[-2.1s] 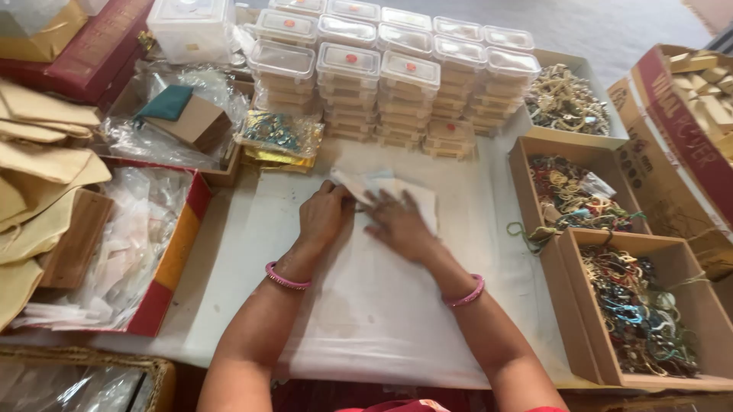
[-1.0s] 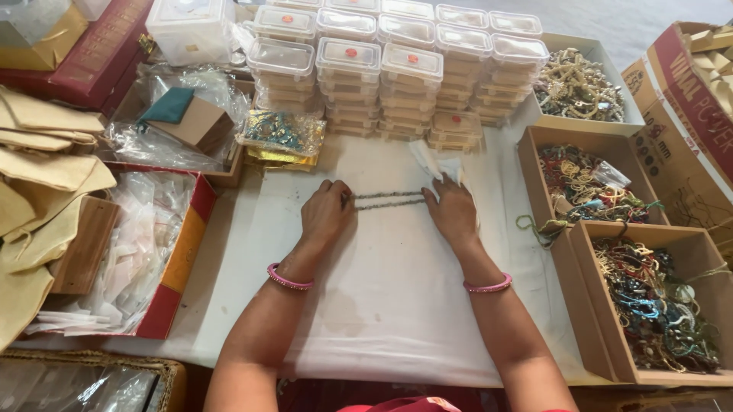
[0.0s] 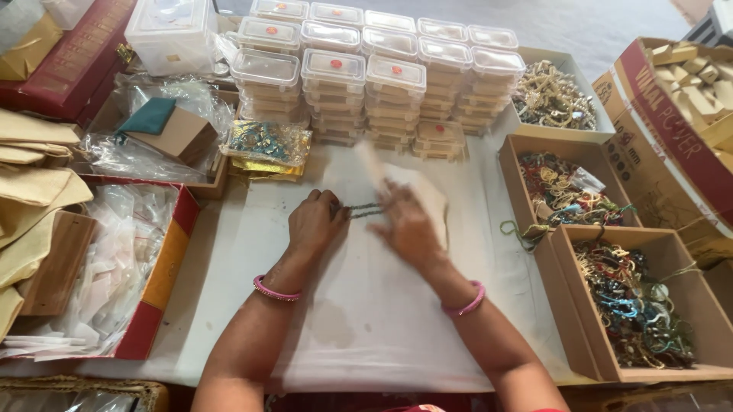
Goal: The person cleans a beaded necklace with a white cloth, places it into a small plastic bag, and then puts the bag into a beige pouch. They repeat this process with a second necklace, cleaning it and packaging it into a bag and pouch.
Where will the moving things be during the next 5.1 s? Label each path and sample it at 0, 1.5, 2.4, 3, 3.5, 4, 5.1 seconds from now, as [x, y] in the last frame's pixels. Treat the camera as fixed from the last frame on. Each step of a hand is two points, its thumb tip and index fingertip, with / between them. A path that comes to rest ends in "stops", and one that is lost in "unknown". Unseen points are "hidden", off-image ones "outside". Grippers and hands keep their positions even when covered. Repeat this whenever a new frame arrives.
white cloth: [415, 190] [429, 188] [429, 188] [429, 188] [429, 188] [429, 188] [379, 187]
olive green cord necklace: [526, 232] [526, 232] [586, 181] [660, 264] hidden hidden hidden
cream cord bundle: hidden hidden hidden hidden [596, 260] [631, 268] [630, 286]
right hand: [367, 227]/[379, 192] [448, 199]/[454, 188] [630, 157]/[636, 155] [673, 257]/[670, 219] [606, 265]/[607, 246] [659, 273]/[675, 252] [398, 202]/[377, 187]

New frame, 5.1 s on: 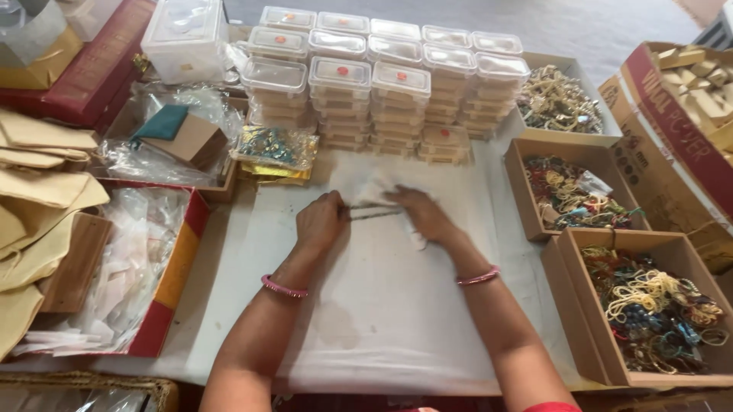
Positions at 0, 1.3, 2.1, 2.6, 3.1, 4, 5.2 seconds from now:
white cloth: [387, 195] [398, 205] [478, 199] stops
left hand: [346, 211]/[339, 207] [351, 205]/[338, 200] [376, 203]/[374, 199] [363, 189]/[374, 183] [373, 195]/[389, 203] [377, 204]/[384, 198] [376, 215]/[377, 213]
right hand: [406, 210]/[385, 195] [363, 234]/[366, 200] [393, 212]/[394, 199] [385, 231]/[384, 227] [393, 210]/[400, 209] [386, 218]/[390, 199] [386, 217]/[382, 199]

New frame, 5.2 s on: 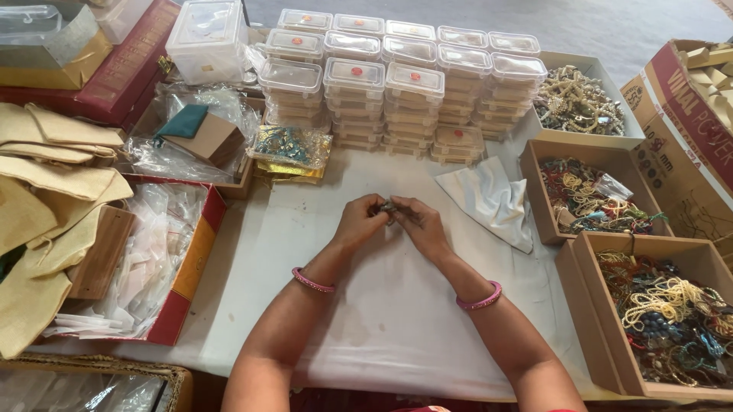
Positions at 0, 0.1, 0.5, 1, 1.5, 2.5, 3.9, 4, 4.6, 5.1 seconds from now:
dark green beaded necklace: [388, 208] [387, 206] [389, 202] [390, 213] [378, 221] [394, 218] [415, 225] [414, 224] [415, 226] [414, 219]
small clear plastic bag: hidden hidden hidden hidden hidden [392, 192] [409, 218] [410, 219] [410, 223] [409, 217]
left hand: [386, 213]/[387, 211] [390, 213]/[388, 207] [389, 206]/[393, 194] [391, 221]/[393, 204] [242, 174]/[221, 158] [389, 193]/[395, 178] [423, 247]/[425, 190] [421, 245]/[418, 193] [425, 246]/[419, 196] [422, 241]/[412, 201]
right hand: [397, 215]/[393, 197] [398, 214]/[394, 199] [402, 206]/[394, 192] [400, 202]/[387, 200] [386, 213]/[377, 209] [402, 206]/[390, 207] [412, 213]/[410, 215] stops

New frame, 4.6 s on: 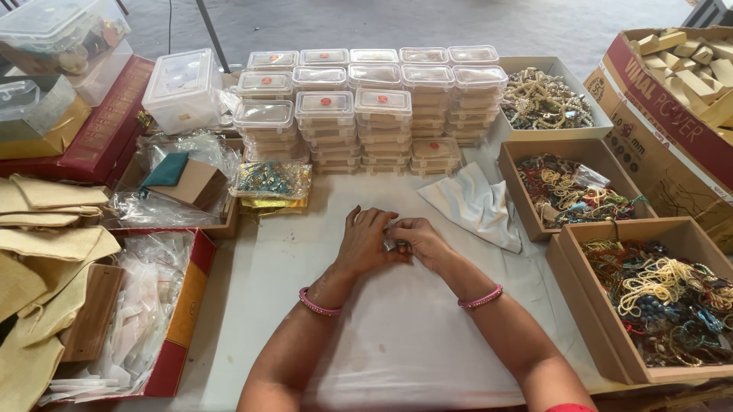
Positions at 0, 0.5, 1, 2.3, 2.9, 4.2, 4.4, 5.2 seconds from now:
dark green beaded necklace: [396, 245] [395, 238] [394, 239] [400, 222] [402, 217] [392, 233] [390, 231] [377, 211]
small clear plastic bag: [391, 243] [390, 236] [391, 238] [392, 229] [393, 227] [391, 234] [388, 232] [373, 212]
left hand: [408, 264]/[395, 215] [406, 258]/[391, 220] [405, 258]/[390, 205] [403, 255]/[392, 206] [392, 243]/[389, 211] [406, 238]/[396, 223] [404, 233]/[394, 220] [398, 215]/[368, 200]
right hand: [390, 231]/[389, 234] [395, 230]/[392, 232] [388, 226]/[388, 230] [389, 227]/[392, 223] [391, 223]/[396, 219] [390, 239]/[389, 224] [384, 234]/[380, 222] [393, 214]/[383, 200]

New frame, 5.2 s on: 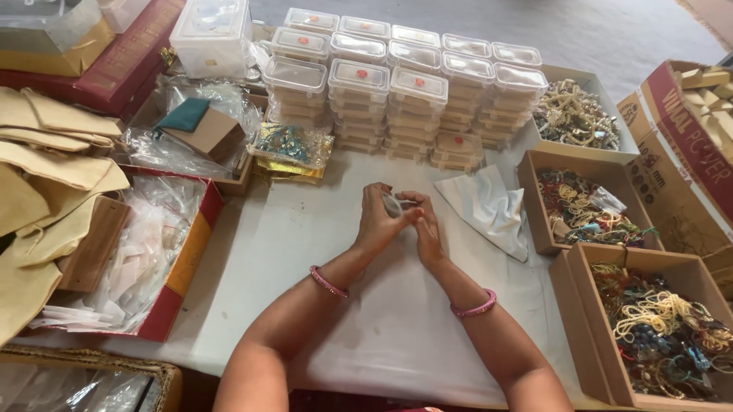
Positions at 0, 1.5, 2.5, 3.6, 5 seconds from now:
dark green beaded necklace: [396, 206] [388, 230] stops
small clear plastic bag: [393, 206] [387, 228] stops
left hand: [418, 213]/[388, 192] [351, 182]/[341, 173] outside outside outside
right hand: [413, 212]/[405, 195] [386, 209]/[399, 178] [381, 234]/[388, 205] [386, 241]/[390, 217] [388, 244]/[393, 220]

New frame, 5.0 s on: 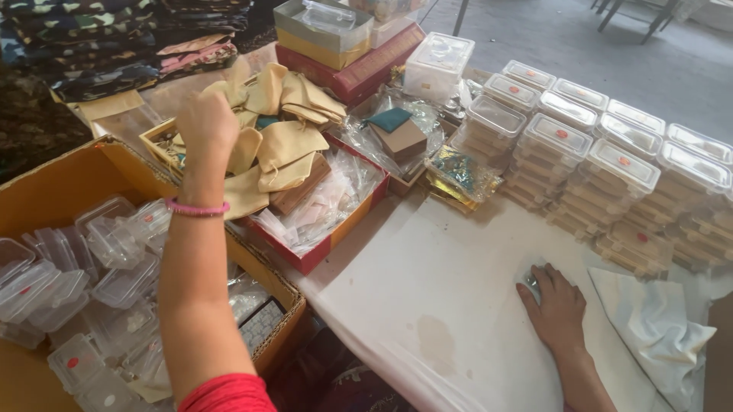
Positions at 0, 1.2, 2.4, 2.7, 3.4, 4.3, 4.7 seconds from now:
dark green beaded necklace: [531, 282] [531, 282] [531, 282] [555, 276] [530, 278] [547, 274] [537, 270]
small clear plastic bag: [531, 279] [531, 279] [531, 279] [555, 276] [530, 277] [550, 275] [538, 270]
small beige pouch: hidden [279, 148] [510, 200] [514, 227] [507, 228] [519, 234] [518, 234]
left hand: [223, 107]/[221, 109] [299, 152]/[294, 134] [501, 205]/[517, 173] [514, 246]/[526, 219] [516, 252]/[513, 248] [514, 273]/[540, 259] [514, 274]/[537, 260]
right hand: [521, 289]/[535, 268] [524, 288]/[538, 267] [544, 276]/[568, 267] [552, 277]/[563, 272] [529, 279]/[539, 268] [541, 275]/[554, 277] [528, 281]/[538, 270]

